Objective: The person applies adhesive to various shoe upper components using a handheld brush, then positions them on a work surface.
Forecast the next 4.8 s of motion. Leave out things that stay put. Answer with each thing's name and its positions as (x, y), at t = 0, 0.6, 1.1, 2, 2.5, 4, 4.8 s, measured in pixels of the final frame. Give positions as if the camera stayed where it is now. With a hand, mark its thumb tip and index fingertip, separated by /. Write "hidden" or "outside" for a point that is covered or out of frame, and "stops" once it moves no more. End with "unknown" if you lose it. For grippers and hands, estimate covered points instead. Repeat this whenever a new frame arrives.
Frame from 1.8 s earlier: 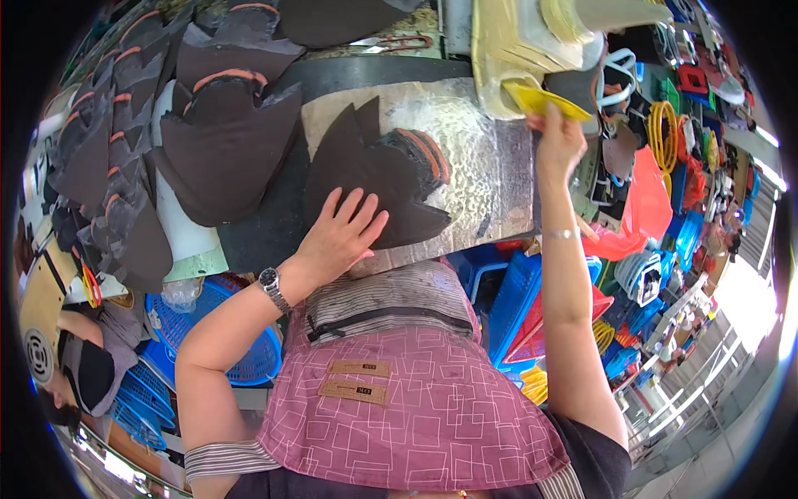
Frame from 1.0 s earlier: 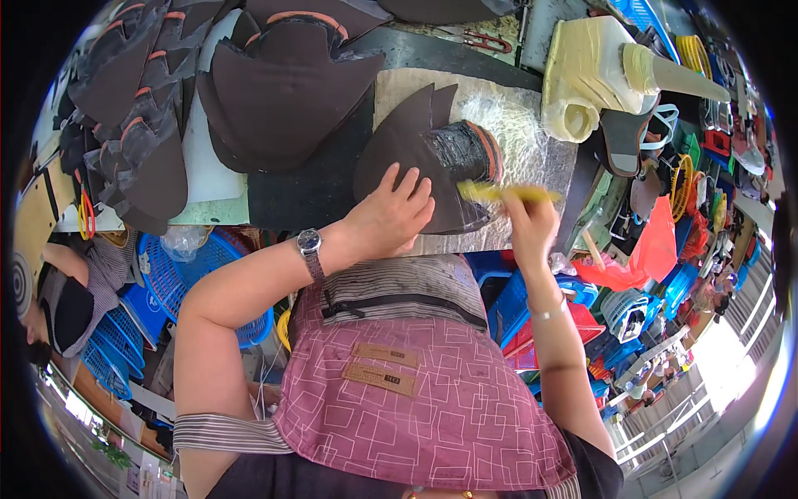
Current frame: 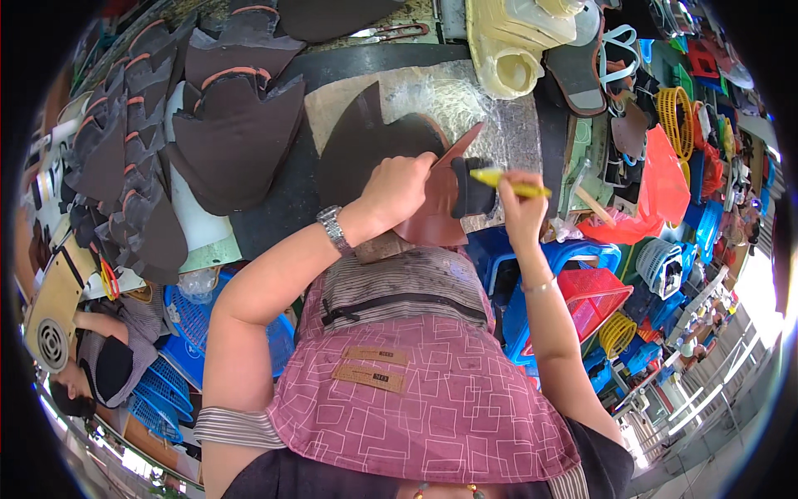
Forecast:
yellow glue brush: (509, 183) (559, 123) (489, 116) (467, 192) (401, 97) (502, 163) (540, 78)
dark brown leather shoe upper: (436, 200) (246, 179) (108, 183) (108, 183) (108, 183) (108, 183) hidden
dark brown leather shoe upper: (368, 147) (368, 147) (368, 147) (368, 147) (368, 147) (432, 190) (115, 198)
left hand: (427, 175)/(429, 163) (110, 192)/(93, 173) (387, 227)/(418, 190) (392, 234)/(411, 200) (400, 215)/(411, 191) (418, 165)/(410, 164) (327, 201)/(336, 166)
right hand: (504, 186)/(512, 184) (570, 129)/(562, 129) (494, 107)/(489, 107) (444, 189)/(467, 185) (407, 98)/(414, 98) (497, 169)/(507, 168) (550, 79)/(545, 80)

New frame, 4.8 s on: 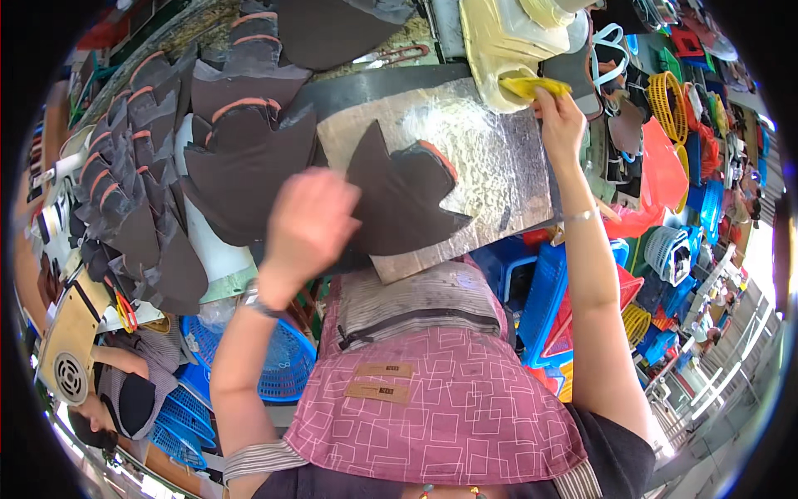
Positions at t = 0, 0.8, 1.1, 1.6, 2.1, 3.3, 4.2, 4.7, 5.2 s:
yellow glue brush: (536, 87) (488, 174) (494, 168) (445, 114) (466, 237) (552, 117) (535, 143) (503, 156) (520, 172)
dark brown leather shoe upper: (399, 196) (399, 196) (399, 196) (399, 196) (399, 196) (397, 207) (142, 244) stops
dark brown leather shoe upper: (249, 168) (249, 168) (249, 168) (249, 168) (249, 168) (249, 168) (249, 168) (249, 168) (258, 185)
left hand: (346, 224)/(352, 191) (418, 248)/(424, 224) (399, 239)/(408, 218) (402, 237)/(412, 218) (400, 234)/(410, 213) (358, 195)/(355, 182) (210, 271)/(192, 237) (239, 125)/(221, 114) (228, 144)/(216, 138)
right hand: (546, 87)/(542, 89) (476, 176)/(491, 170) (470, 175)/(485, 167) (427, 122)/(453, 126) (450, 239)/(472, 232) (550, 123)/(547, 120) (542, 129)/(531, 134) (515, 142)/(508, 143) (534, 157)/(527, 159)

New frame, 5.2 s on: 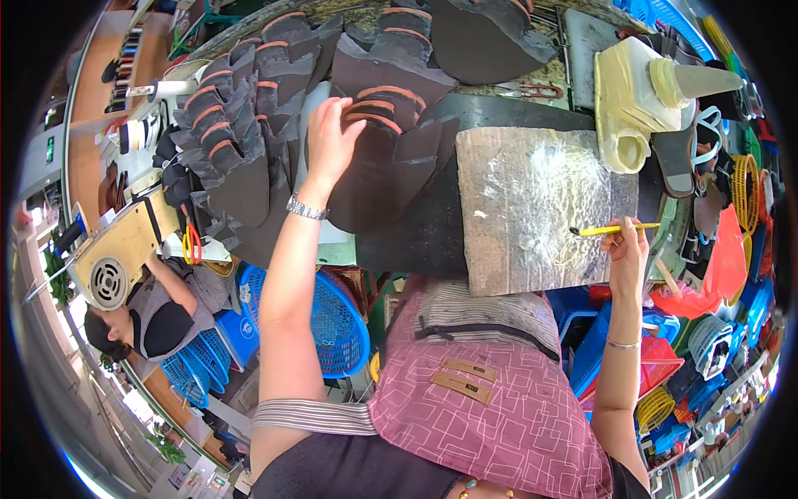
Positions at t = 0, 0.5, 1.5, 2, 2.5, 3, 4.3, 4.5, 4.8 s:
yellow glue brush: (614, 230) (607, 225) (659, 182) (664, 174) (650, 155) (576, 154) (659, 171) (585, 196) (553, 233)
dark brown leather shoe upper: (377, 168) (382, 162) (512, 223) (478, 238) (498, 221) (500, 204) stops
left hand: (359, 122)/(350, 113) (376, 112)/(364, 88) (561, 207)/(570, 196) (511, 242)/(533, 222) (536, 202)/(546, 182) (521, 248)/(537, 217) (484, 277)/(508, 246) (489, 270)/(512, 242) (490, 271)/(511, 241)
right hand: (628, 220)/(622, 220) (622, 216)/(615, 217) (668, 185)/(661, 181) (672, 170)/(665, 173) (659, 157)/(655, 159) (554, 158)/(569, 155) (665, 171)/(658, 172) (582, 188)/(584, 183) (533, 234)/(554, 228)

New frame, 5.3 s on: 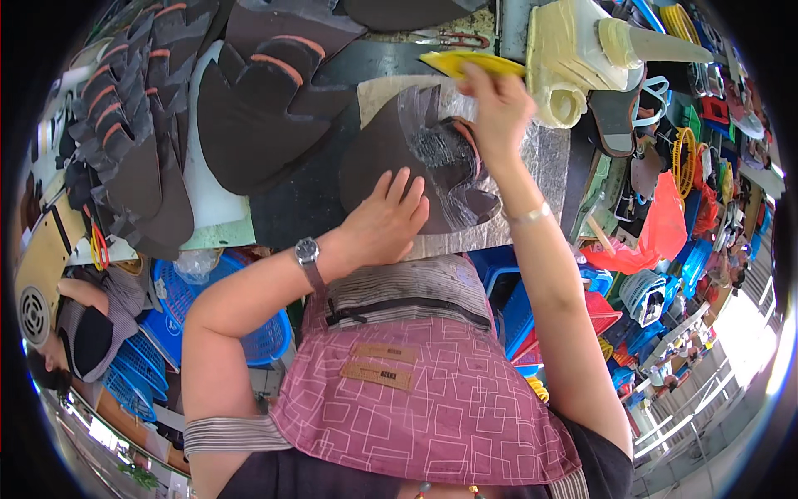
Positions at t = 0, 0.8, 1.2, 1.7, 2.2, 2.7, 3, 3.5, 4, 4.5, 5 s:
yellow glue brush: (474, 65) (538, 188) (614, 207) (586, 108) (482, 87) (494, 147) (488, 185) (434, 114) (622, 176) (533, 211) (587, 149)
dark brown leather shoe upper: (411, 160) (477, 189) (342, 116) (143, 180) (143, 180) (143, 180) (143, 180) (143, 180) (143, 180) (143, 180) hidden
dark brown leather shoe upper: hidden (436, 169) (436, 169) (436, 169) (436, 169) (436, 169) (436, 169) (436, 169) (512, 213) (480, 205) (312, 191)
left hand: (402, 226)/(423, 197) (474, 167)/(469, 156) (298, 178)/(305, 131) (399, 214)/(421, 174) (422, 238)/(452, 205) (420, 240)/(436, 212) (422, 240)/(436, 215) (426, 228)/(448, 204) (465, 197)/(478, 165) (471, 185)/(487, 157) (172, 201)/(147, 193)
right hand: (478, 74)/(480, 69) (535, 189)/(544, 187) (626, 208)/(616, 200) (596, 112)/(588, 117) (463, 91)/(488, 88) (472, 146)/(493, 143) (461, 179)/(485, 172) (449, 115)/(450, 109) (629, 182)/(623, 176) (536, 207)/(541, 204) (600, 156)/(591, 154)

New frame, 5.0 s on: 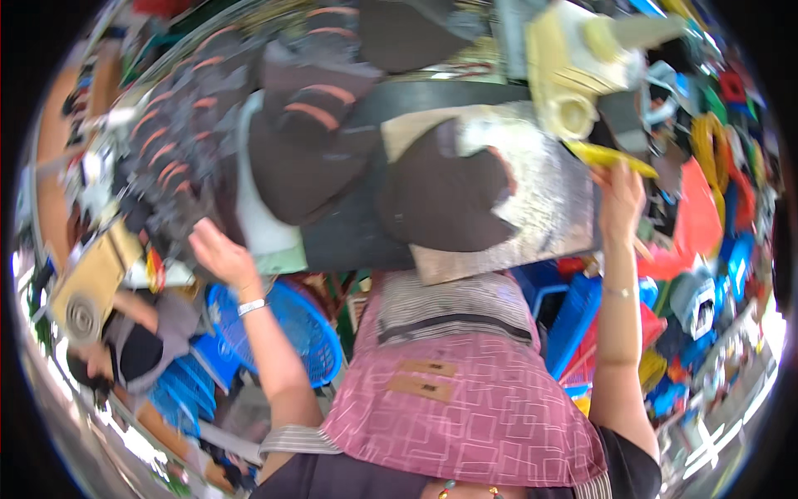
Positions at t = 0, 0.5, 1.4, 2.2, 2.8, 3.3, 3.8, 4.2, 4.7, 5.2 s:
yellow glue brush: (608, 157) (559, 136) (520, 220) (613, 167) (541, 185) (621, 189) (603, 119) (508, 147) (605, 123) (514, 213)
dark brown leather shoe upper: (334, 218) (206, 223) stops
dark brown leather shoe upper: (446, 193) (446, 193) (446, 193) (456, 152) (477, 210) (222, 69) (201, 84) stops
left hand: (230, 226)/(207, 217) (461, 253)/(481, 220) (451, 248)/(474, 218) (429, 174)/(425, 171) (469, 185)/(465, 180) (208, 99)/(206, 69) (415, 237)/(441, 213) (409, 251)/(450, 227) (427, 246)/(450, 228) (428, 237)/(438, 220)
right hand: (621, 162)/(613, 162) (564, 129)/(560, 133) (500, 216)/(522, 211) (619, 169)/(613, 165) (535, 192)/(546, 185) (633, 187)/(625, 185) (614, 121)/(608, 125) (490, 159)/(510, 152) (611, 126)/(610, 125) (506, 210)/(522, 197)

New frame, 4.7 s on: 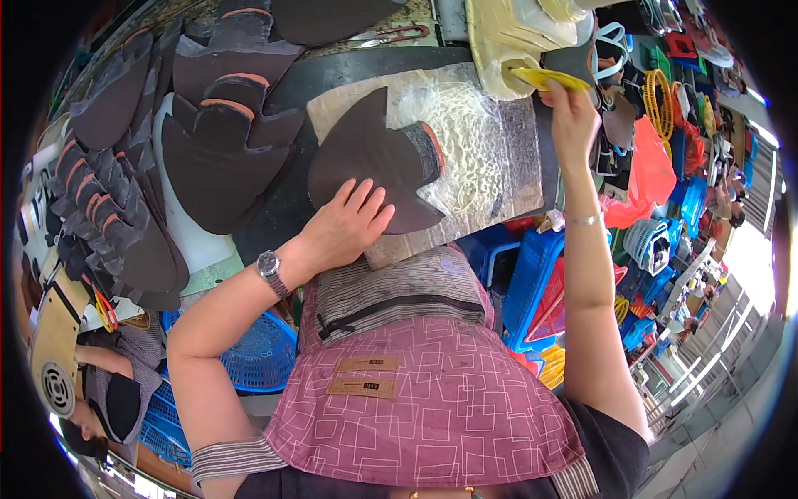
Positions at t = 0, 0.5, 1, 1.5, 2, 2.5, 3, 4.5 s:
yellow glue brush: (549, 80) (457, 184) (484, 144) (445, 233) (509, 132) (503, 168) (421, 143) hidden
dark brown leather shoe upper: (372, 162) (372, 162) (372, 162) (372, 162) (372, 162) (358, 169) (350, 178) hidden
left hand: (368, 232)/(390, 209) (367, 223)/(375, 203) (367, 222)/(380, 202) (367, 219)/(379, 200) (362, 206)/(376, 182) (290, 164)/(297, 126) (319, 168)/(315, 163) (214, 137)/(206, 133)
right hand: (556, 83)/(554, 82) (448, 181)/(464, 166) (452, 143)/(471, 138) (432, 226)/(451, 217) (509, 125)/(509, 121) (511, 157)/(508, 158) (406, 149)/(421, 136) unknown

